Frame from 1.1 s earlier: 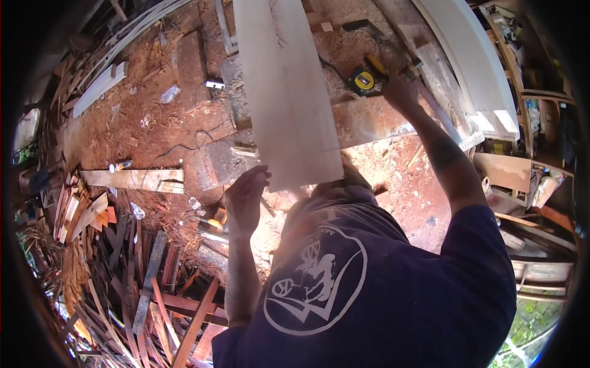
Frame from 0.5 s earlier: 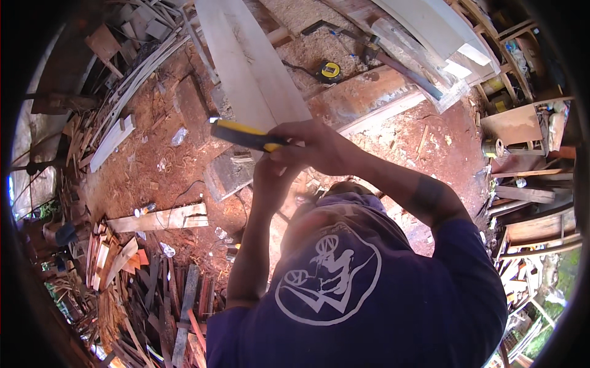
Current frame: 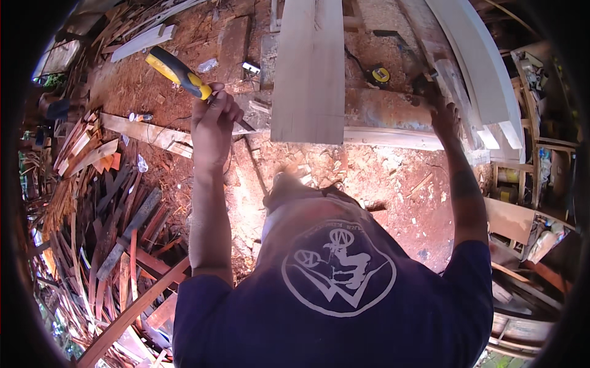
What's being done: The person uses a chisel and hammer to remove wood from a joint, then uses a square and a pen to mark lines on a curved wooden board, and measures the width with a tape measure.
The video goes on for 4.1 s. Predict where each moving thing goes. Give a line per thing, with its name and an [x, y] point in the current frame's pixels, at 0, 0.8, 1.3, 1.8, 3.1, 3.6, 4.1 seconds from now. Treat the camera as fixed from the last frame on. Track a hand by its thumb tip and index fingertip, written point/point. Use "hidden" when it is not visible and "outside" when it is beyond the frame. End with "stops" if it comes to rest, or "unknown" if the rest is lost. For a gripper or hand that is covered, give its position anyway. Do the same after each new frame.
chisel with yellow and black handle: [201, 90] [253, 70] [294, 52] [293, 62] [306, 61] [308, 65] [309, 66]
claw hammer with wooden handle: [439, 106] [368, 207] [336, 230] [340, 212] [344, 232] [345, 229] [347, 225]
left hand: [220, 93]/[224, 87] [259, 75]/[265, 75] [307, 66]/[304, 60] [304, 87]/[305, 77] [315, 91]/[314, 83] [316, 96]/[317, 94] [318, 97]/[317, 92]
right hand: [433, 110]/[439, 99] [368, 195]/[366, 199] [342, 223]/[338, 221] [343, 209]/[343, 206] [340, 225]/[338, 230] [339, 222]/[337, 228] [340, 220]/[338, 224]

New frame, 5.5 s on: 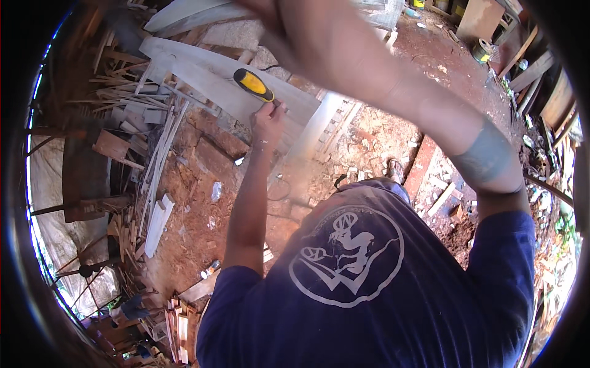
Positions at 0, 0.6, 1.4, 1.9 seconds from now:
chisel with yellow and black handle: [263, 94] [266, 82] [278, 71] [278, 62]
claw hammer with wooden handle: hidden [321, 21] [287, 66] [419, 126]
left hand: [283, 107]/[282, 106] [285, 81]/[281, 84] [296, 75]/[287, 73] [292, 62]/[290, 68]
right hand: [299, 43]/[292, 28] [351, 40]/[348, 30] [311, 38]/[321, 30] [404, 137]/[413, 136]

